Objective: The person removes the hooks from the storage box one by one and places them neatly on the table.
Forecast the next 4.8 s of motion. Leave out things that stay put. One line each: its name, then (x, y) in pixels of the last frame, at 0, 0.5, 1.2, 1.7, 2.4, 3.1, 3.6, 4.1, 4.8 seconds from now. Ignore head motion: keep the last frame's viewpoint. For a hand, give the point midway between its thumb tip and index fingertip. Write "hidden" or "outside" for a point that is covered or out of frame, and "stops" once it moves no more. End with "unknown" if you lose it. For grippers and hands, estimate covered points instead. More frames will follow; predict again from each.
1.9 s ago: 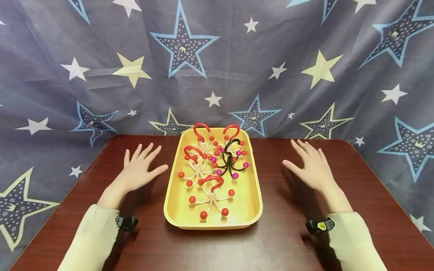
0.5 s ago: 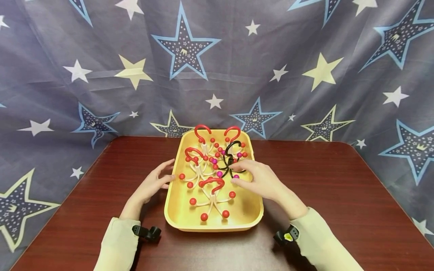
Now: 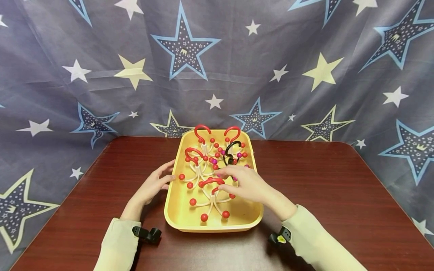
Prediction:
white multi-prong hook with red hanger and red balls: (213, 199) (213, 198) (218, 193) (240, 175) (268, 156) (276, 153) stops
right hand: (212, 180) (210, 180) (218, 173) (242, 152) (269, 135) (277, 134) (278, 136) (277, 137) (252, 133)

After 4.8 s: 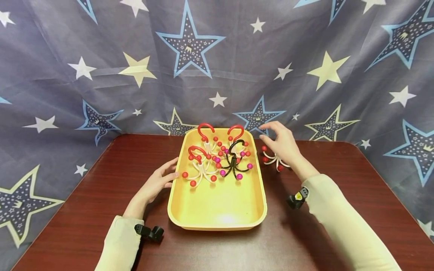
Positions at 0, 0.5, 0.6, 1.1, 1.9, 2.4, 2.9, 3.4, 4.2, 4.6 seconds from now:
black multi-prong hook with magenta balls: (233, 160) (233, 160) (233, 160) (233, 159) (233, 159) (238, 157) (253, 154) (271, 159) (302, 164) (313, 158)
right hand: (256, 132) (233, 140) (230, 141) (225, 146) (225, 144) (233, 140) (249, 134) (269, 137) (300, 143) (310, 138)

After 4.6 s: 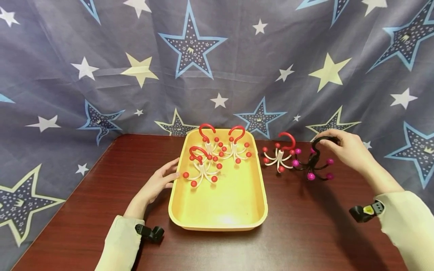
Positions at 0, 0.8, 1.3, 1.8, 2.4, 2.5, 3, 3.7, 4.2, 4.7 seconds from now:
right hand: (311, 139) (318, 133) (318, 134) (315, 130) (282, 123) (274, 123) (242, 127) (201, 139) (190, 148) (189, 148)

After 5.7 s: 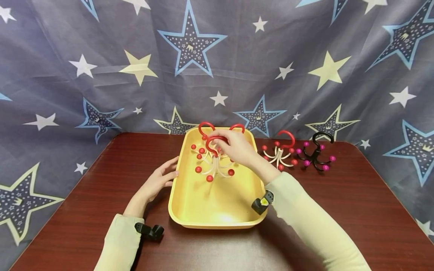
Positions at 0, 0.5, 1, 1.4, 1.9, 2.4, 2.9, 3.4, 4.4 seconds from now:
white multi-prong hook with red hanger and red balls: (216, 161) (234, 158) (250, 159) (263, 160) (278, 165) (287, 170) (287, 172) stops
right hand: (206, 139) (228, 134) (247, 134) (262, 135) (278, 140) (287, 146) (287, 150) (287, 152) (281, 148)

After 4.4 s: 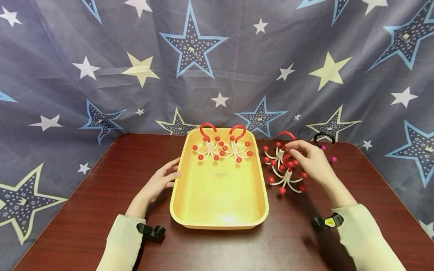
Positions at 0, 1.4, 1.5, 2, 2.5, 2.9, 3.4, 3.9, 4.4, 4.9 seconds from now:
white multi-prong hook with red hanger and red balls: (235, 147) (235, 147) (234, 147) (234, 148) (234, 145) (235, 142) (244, 140) (262, 135) (286, 134) (309, 137)
right hand: (282, 148) (234, 128) (233, 128) (231, 129) (231, 126) (233, 121) (242, 116) (263, 108) (290, 103) (317, 106)

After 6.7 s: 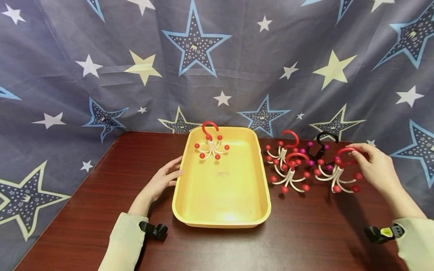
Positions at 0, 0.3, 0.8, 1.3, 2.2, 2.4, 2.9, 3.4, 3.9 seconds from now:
right hand: (345, 149) (344, 152) (343, 156) (338, 148) (280, 124) (268, 122) (238, 122) (217, 123) (209, 125)

